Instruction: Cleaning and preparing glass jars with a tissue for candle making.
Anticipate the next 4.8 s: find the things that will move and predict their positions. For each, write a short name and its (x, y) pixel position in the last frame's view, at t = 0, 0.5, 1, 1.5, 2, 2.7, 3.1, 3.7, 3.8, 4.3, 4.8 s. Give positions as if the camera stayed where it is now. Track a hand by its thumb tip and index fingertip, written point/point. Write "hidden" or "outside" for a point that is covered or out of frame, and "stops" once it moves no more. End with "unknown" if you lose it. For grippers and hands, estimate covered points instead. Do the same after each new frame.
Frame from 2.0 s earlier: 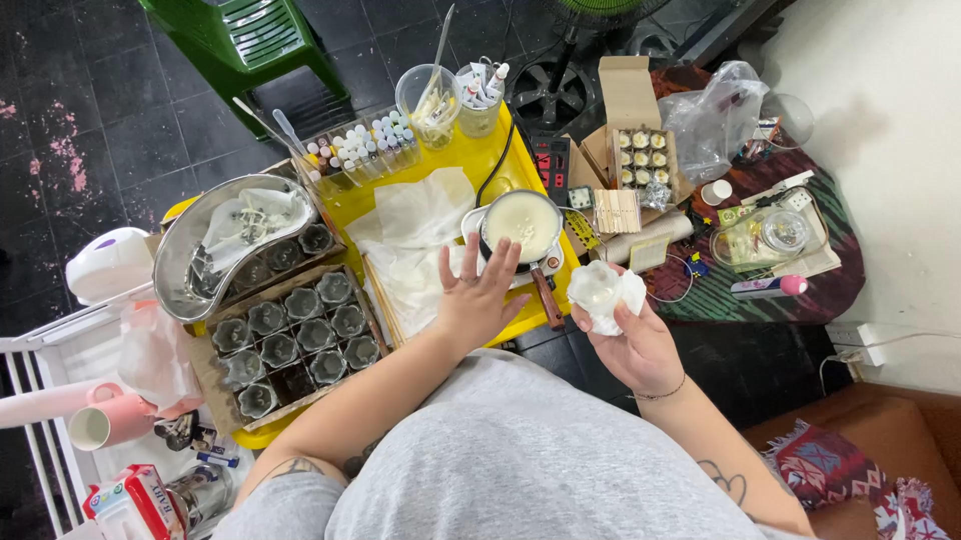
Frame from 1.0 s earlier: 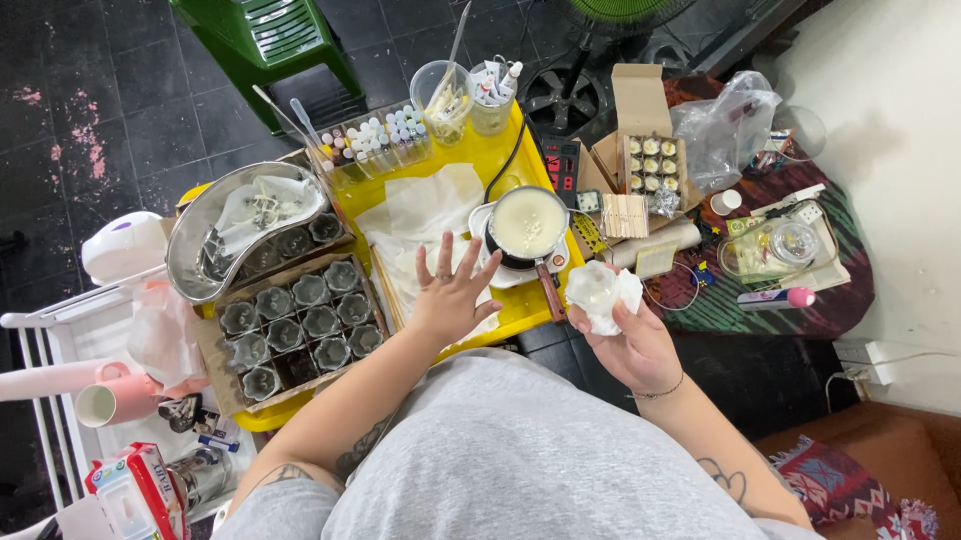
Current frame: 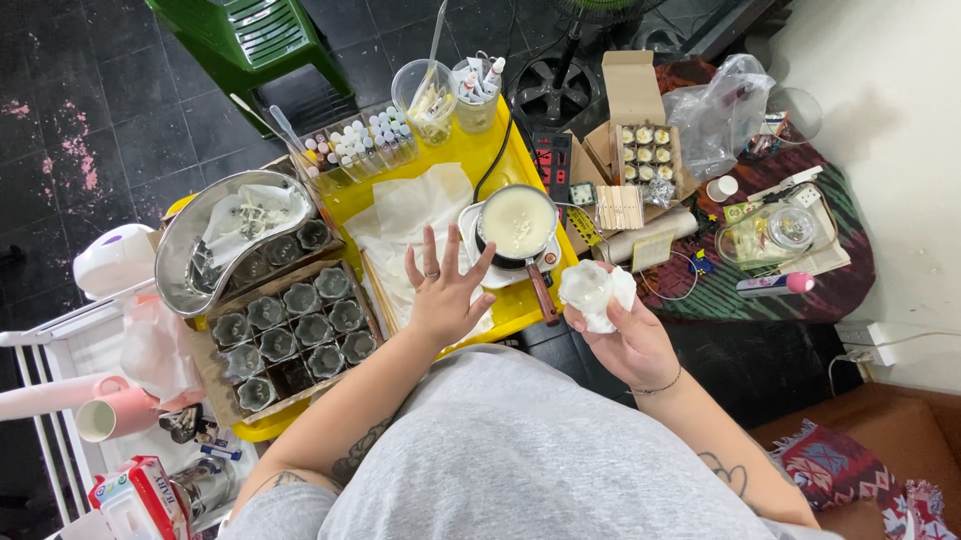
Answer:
white tissue: (611, 299) (608, 298) (610, 299) (600, 289) (531, 284) (519, 324) (535, 289) (521, 316) (528, 303) (486, 352) (570, 304)
small faceted glass jar: (587, 287) (584, 286) (588, 285) (576, 276) (501, 286) (488, 312) (499, 313) (484, 309) (472, 316) (466, 320) (466, 328)
left hand: (493, 292)/(492, 249) (498, 304)/(496, 255) (514, 292)/(510, 245) (441, 278)/(475, 246) (474, 321)/(456, 242) (507, 343)/(467, 255) (513, 342)/(473, 261) (474, 338)/(447, 235) (463, 344)/(449, 236) (475, 348)/(448, 235) (450, 355)/(440, 231)
right hand: (615, 300)/(591, 266) (614, 301)/(590, 266) (616, 301)/(595, 267) (605, 290)/(577, 258) (532, 294)/(511, 264) (528, 301)/(511, 278) (528, 260)/(498, 256) (534, 297)/(532, 293) (542, 275)/(533, 273) (495, 324)/(487, 311) (552, 240)/(502, 244)

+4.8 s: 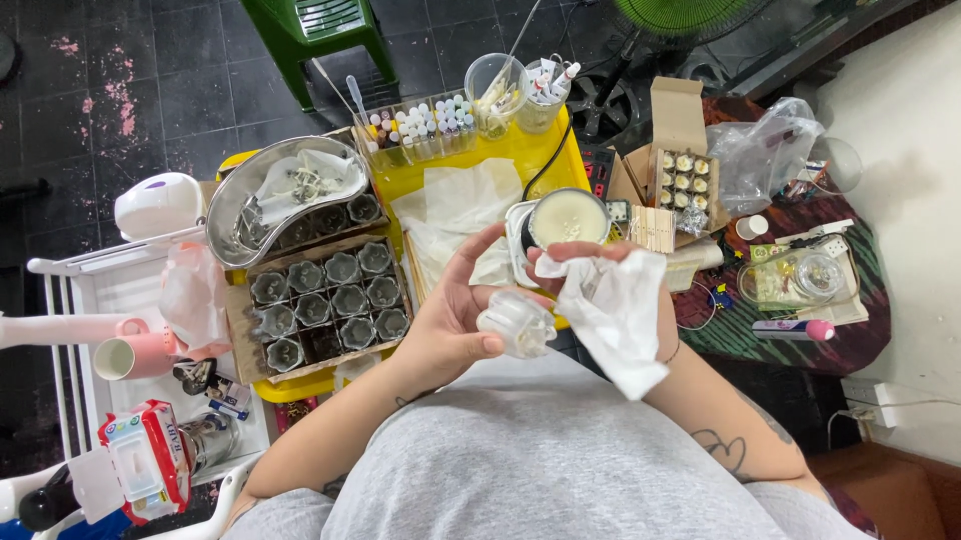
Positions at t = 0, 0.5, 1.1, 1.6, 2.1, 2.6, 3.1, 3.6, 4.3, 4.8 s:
white tissue: (616, 315) (534, 347) (563, 315) (559, 313) (536, 331) (535, 321) (586, 315) (514, 318) (534, 277) (546, 280)
small faceted glass jar: (517, 322) (520, 324) (519, 312) (525, 317) (524, 310) (514, 325) (508, 320) (481, 292) (317, 331) (315, 333)
left hand: (504, 346)/(499, 225) (527, 354)/(493, 230) (535, 340)/(522, 273) (542, 342)/(528, 272) (534, 344)/(485, 228) (516, 339)/(497, 236) (474, 316)/(513, 243) (464, 292)/(483, 235) (358, 331)/(293, 305) (257, 334)/(278, 302)
right hand: (607, 250)/(554, 247) (561, 324)/(524, 285) (571, 251)/(504, 255) (557, 275)/(524, 277) (563, 292)/(543, 286) (536, 345)/(523, 288) (597, 301)/(624, 281) (528, 319)/(504, 318) (538, 253)/(512, 243) (540, 254)/(513, 245)

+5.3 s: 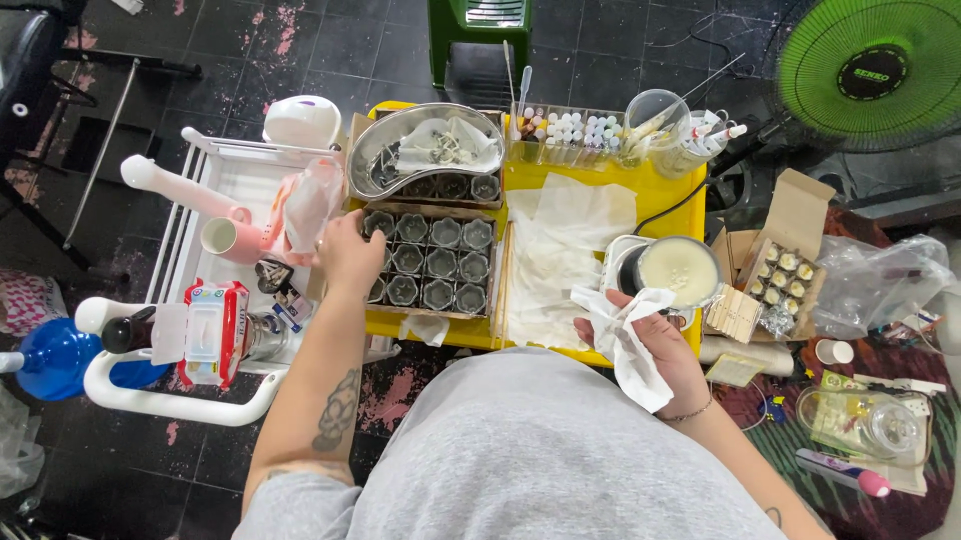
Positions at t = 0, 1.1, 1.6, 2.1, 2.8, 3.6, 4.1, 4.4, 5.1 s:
white tissue: (628, 339) (645, 351) (642, 371) (638, 376) (655, 363) (649, 335) (656, 320) (652, 324) (665, 364)
small faceted glass jar: (378, 225) (377, 218) (427, 242) (623, 258) (654, 274) (645, 268) stops
left hand: (379, 234)/(358, 213) (389, 237)/(361, 217) (408, 243)/(416, 226) (610, 274)/(609, 246) (643, 289)/(644, 260) (623, 250)/(628, 248) (630, 254)/(635, 254) (632, 252)/(635, 253) (625, 239)/(631, 253)
right hand: (642, 312)/(608, 297) (661, 330)/(632, 310) (653, 341)/(627, 324) (629, 349)/(663, 284) (644, 320)/(660, 279) (640, 325)/(679, 271) (637, 314)/(673, 265) (634, 318)/(673, 267) (648, 322)/(667, 272)

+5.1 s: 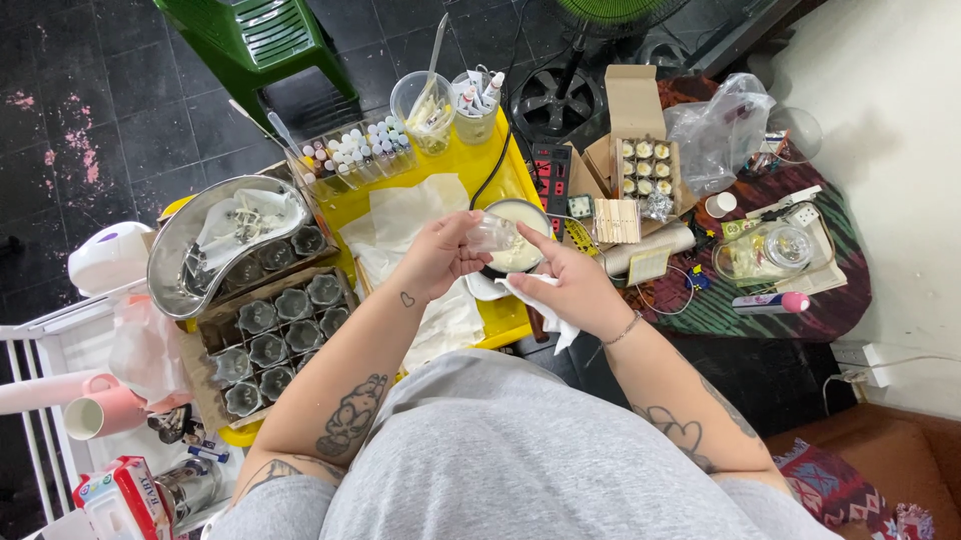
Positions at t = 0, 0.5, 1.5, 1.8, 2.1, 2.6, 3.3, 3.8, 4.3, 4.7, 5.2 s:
white tissue: (550, 310) (549, 310) (578, 313) (572, 305) (604, 298) (518, 267) (498, 290) (500, 304) (499, 290) (505, 286) (577, 272)
small faceted glass jar: (493, 234) (493, 229) (478, 235) (478, 237) (481, 247) (490, 272) (459, 291) (479, 311) (471, 310) (484, 295) (561, 265)
left hand: (472, 213)/(487, 221) (477, 216)/(486, 214) (458, 221)/(469, 227) (458, 223)/(471, 228) (459, 227)/(480, 236) (491, 299)/(483, 258) (467, 318)/(451, 277) (470, 339)/(474, 288) (475, 344)/(472, 305) (479, 333)/(480, 306) (433, 282)/(470, 254)
right hand: (514, 282)/(516, 227) (517, 280)/(517, 232) (566, 296)/(552, 236) (576, 300)/(562, 243) (600, 270)/(597, 237) (530, 231)/(488, 211) (512, 258)/(492, 247) (510, 306)/(501, 292) (521, 283)/(487, 266) (521, 287)/(490, 265) (595, 251)/(538, 252)

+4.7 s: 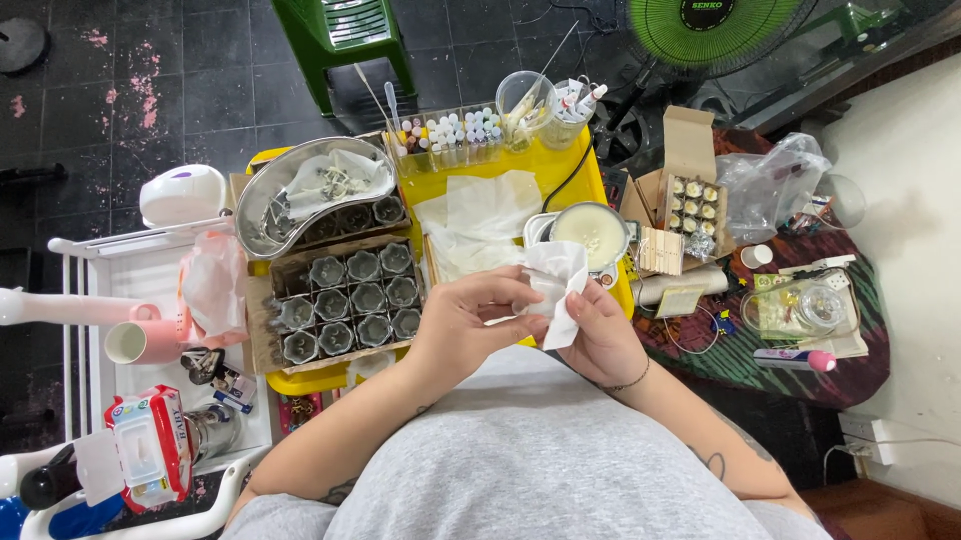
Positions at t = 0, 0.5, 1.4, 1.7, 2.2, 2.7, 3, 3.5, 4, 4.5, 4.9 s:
white tissue: (557, 288) (630, 287) (708, 322) (705, 321) (688, 318) (637, 287) (605, 295) (585, 284) (599, 309) (590, 293) (574, 303)
small faceted glass jar: (541, 293) (615, 278) (691, 326) (687, 324) (670, 322) (644, 311) (598, 303) (578, 311) (573, 313) (578, 326) (568, 319)
left hand: (536, 327)/(541, 302) (500, 270)/(537, 251) (520, 204)/(545, 204) (520, 217)/(530, 200) (522, 233)/(541, 221) (578, 302)/(578, 247) (601, 348)/(599, 271) (576, 341)/(593, 273) (578, 346)/(586, 286) (574, 367)/(590, 298) (562, 341)/(578, 296)
right hand: (575, 292)/(545, 266) (652, 269)/(594, 261) (728, 319)/(675, 300) (721, 316)/(672, 299) (705, 311)/(655, 298) (658, 271)/(612, 277) (608, 268)/(571, 277) (602, 271)/(575, 264) (594, 338)/(598, 282) (620, 269)/(583, 258) (600, 294)/(577, 312)

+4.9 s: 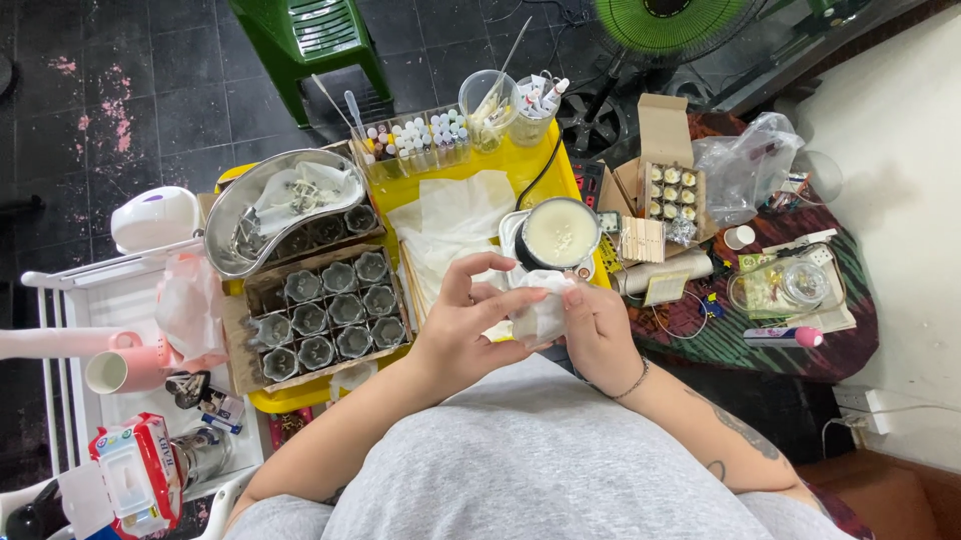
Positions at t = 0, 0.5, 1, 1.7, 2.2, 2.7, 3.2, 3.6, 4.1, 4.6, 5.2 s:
white tissue: (544, 300) (510, 290) (505, 309) (534, 304) (528, 302) (535, 309) (538, 309) (552, 322) (597, 265) (572, 267) (526, 273)
small faceted glass jar: (538, 316) (472, 286) (250, 312) (263, 292) stops
small faceted glass jar: (273, 330) (273, 330) (273, 330) (273, 330) (273, 330) (274, 318) (255, 324) (283, 309) (531, 245) (569, 268) (497, 272)
left hand: (531, 339)/(540, 294) (494, 310)/(486, 261) (327, 307)/(285, 278) (306, 291)/(266, 278) (313, 318)/(274, 307) (315, 320)/(261, 299) (294, 317)/(243, 298) (287, 301)/(306, 274) (510, 260)/(511, 233) (558, 290)/(562, 254) (512, 300)/(499, 251)
right hand: (567, 289)/(549, 309) (530, 275)/(501, 282) (498, 302)/(497, 302) (542, 276)/(519, 281) (539, 278)/(517, 283) (546, 285)/(525, 292) (548, 284)/(526, 290) (555, 295)/(539, 296) (619, 247)/(611, 236) (574, 249)/(557, 247) (551, 238)/(500, 246)

